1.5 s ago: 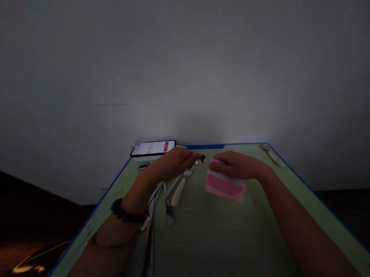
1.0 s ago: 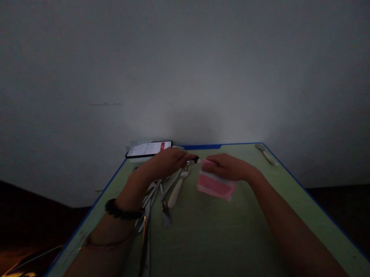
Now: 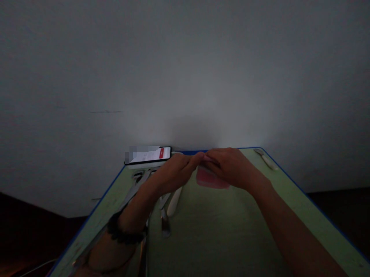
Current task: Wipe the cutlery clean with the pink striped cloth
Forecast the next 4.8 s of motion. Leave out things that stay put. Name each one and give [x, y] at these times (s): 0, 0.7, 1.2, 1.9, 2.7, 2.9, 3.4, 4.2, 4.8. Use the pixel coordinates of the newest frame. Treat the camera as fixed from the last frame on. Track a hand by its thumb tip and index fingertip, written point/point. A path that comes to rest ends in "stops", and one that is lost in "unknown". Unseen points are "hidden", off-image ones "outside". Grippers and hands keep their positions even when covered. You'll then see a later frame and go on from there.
pink striped cloth: [210, 177] [212, 176] [207, 180] [214, 189] [221, 189] [221, 190] [220, 192] [218, 196] [226, 184]
white-handled fork: [204, 156] [199, 163] [198, 166] [198, 171] [199, 172] [199, 173] [199, 173] [196, 177] [205, 171]
left hand: [203, 156]/[197, 175] [185, 166]/[188, 170] [200, 167]/[200, 175] [199, 174]/[196, 176] [192, 179]/[189, 182] [191, 179]/[188, 185] [193, 177]/[183, 185] [194, 180]/[186, 188] [192, 165]/[191, 183]
right hand: [203, 161]/[209, 166] [203, 170]/[208, 169] [200, 168]/[202, 169] [202, 179]/[207, 179] [206, 178]/[211, 179] [205, 179]/[211, 180] [204, 179]/[211, 182] [201, 183]/[209, 185] [212, 175]/[211, 172]

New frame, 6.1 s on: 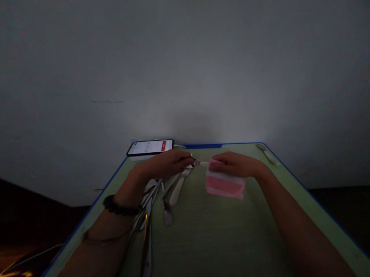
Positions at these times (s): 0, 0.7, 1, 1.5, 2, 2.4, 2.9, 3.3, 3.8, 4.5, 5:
pink striped cloth: [225, 182] [224, 184] [230, 184] [220, 191] [230, 185] [226, 189] [224, 186] [214, 184] [223, 181] [211, 175] [218, 183]
white-handled fork: [204, 164] [204, 164] [206, 164] [205, 166] [204, 167] [205, 168] [204, 167] [202, 164] [200, 161] stops
left hand: [193, 162]/[192, 168] [200, 165]/[197, 172] [194, 162]/[195, 168] [204, 170]/[199, 177] [192, 165]/[190, 173] [203, 167]/[198, 175] [201, 169]/[196, 176] [202, 164]/[198, 171] [199, 161]/[195, 171] [198, 157]/[192, 166] [200, 159]/[196, 167]
right hand: [211, 168]/[218, 174] [209, 169]/[217, 175] [215, 171]/[223, 176] [204, 176]/[213, 183] [216, 173]/[223, 177] [210, 173]/[220, 179] [209, 170]/[218, 177] [203, 166]/[208, 172] [210, 168]/[216, 175] [206, 157]/[204, 162] [202, 165]/[207, 172]

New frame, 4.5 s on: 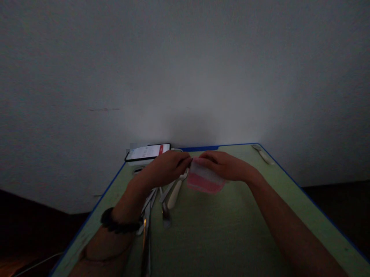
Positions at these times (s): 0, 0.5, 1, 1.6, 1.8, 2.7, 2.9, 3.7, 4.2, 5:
pink striped cloth: [205, 178] [212, 185] [209, 176] [207, 178] [205, 176] [208, 179] [213, 177] [206, 181] [212, 181] [201, 180]
left hand: [192, 161]/[187, 170] [194, 163]/[191, 170] [193, 164]/[188, 171] [194, 163]/[188, 171] [193, 163]/[189, 169] [189, 162]/[185, 168] [182, 156]/[178, 163] [198, 163]/[193, 171] [184, 157]/[181, 165] [191, 156]/[181, 172]
right hand: [200, 162]/[198, 166] [197, 169]/[202, 175] [202, 159]/[205, 171] [199, 169]/[204, 170] [200, 172]/[207, 165] [201, 169]/[204, 176] [207, 169]/[209, 175] [199, 167]/[202, 173] [204, 173]/[207, 175] [195, 170]/[196, 172]

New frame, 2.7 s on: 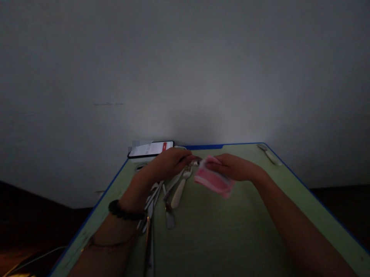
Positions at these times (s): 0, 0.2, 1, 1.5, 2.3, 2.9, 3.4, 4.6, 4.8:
pink striped cloth: [213, 178] [219, 177] [211, 180] [218, 181] [207, 180] [207, 186] stops
white-handled fork: [199, 160] [201, 160] [202, 160] [202, 160] [197, 159] [213, 156] [254, 157] [265, 153] [266, 152]
left hand: [195, 160]/[190, 167] [187, 154]/[182, 161] [204, 161]/[198, 170] [190, 155]/[186, 163] [197, 154]/[186, 170] [193, 147]/[188, 159] [233, 163]/[231, 151] [271, 159]/[259, 146] [270, 156]/[259, 142]
right hand: [207, 168]/[210, 175] [213, 168]/[216, 174] [205, 166]/[208, 172] [210, 172]/[213, 175] [201, 169]/[201, 171] [219, 169]/[213, 152] [256, 165]/[252, 162] [275, 156]/[271, 152] [276, 154]/[270, 153]

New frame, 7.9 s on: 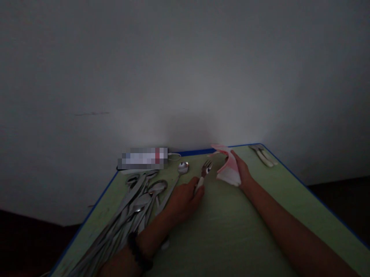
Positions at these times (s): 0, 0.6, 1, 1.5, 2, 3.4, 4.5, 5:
pink striped cloth: [228, 167] [217, 162] [215, 158] hidden hidden [232, 149] [223, 157] [206, 155]
white-handled fork: [201, 181] [200, 181] [199, 181] [200, 180] [201, 181] [201, 181] [197, 175] [196, 173]
left hand: [202, 187]/[201, 189] [203, 186]/[201, 187] [202, 186]/[201, 187] [203, 186]/[201, 186] [203, 187]/[201, 187] [203, 187]/[201, 187] [199, 183]/[199, 187] [197, 179]/[201, 177]
right hand: [231, 152]/[222, 156] [222, 158]/[231, 147] [227, 159]/[218, 150] unknown

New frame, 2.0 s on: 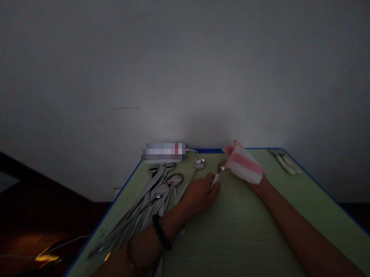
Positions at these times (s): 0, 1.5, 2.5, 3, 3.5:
pink striped cloth: hidden [251, 150] [240, 157] [225, 153] [227, 163]
white-handled fork: [216, 178] [216, 178] [213, 172] [212, 170] [215, 173]
left hand: [219, 184]/[216, 184] [219, 184]/[216, 184] [215, 180]/[215, 183] [214, 176]/[217, 175] [217, 177]/[218, 181]

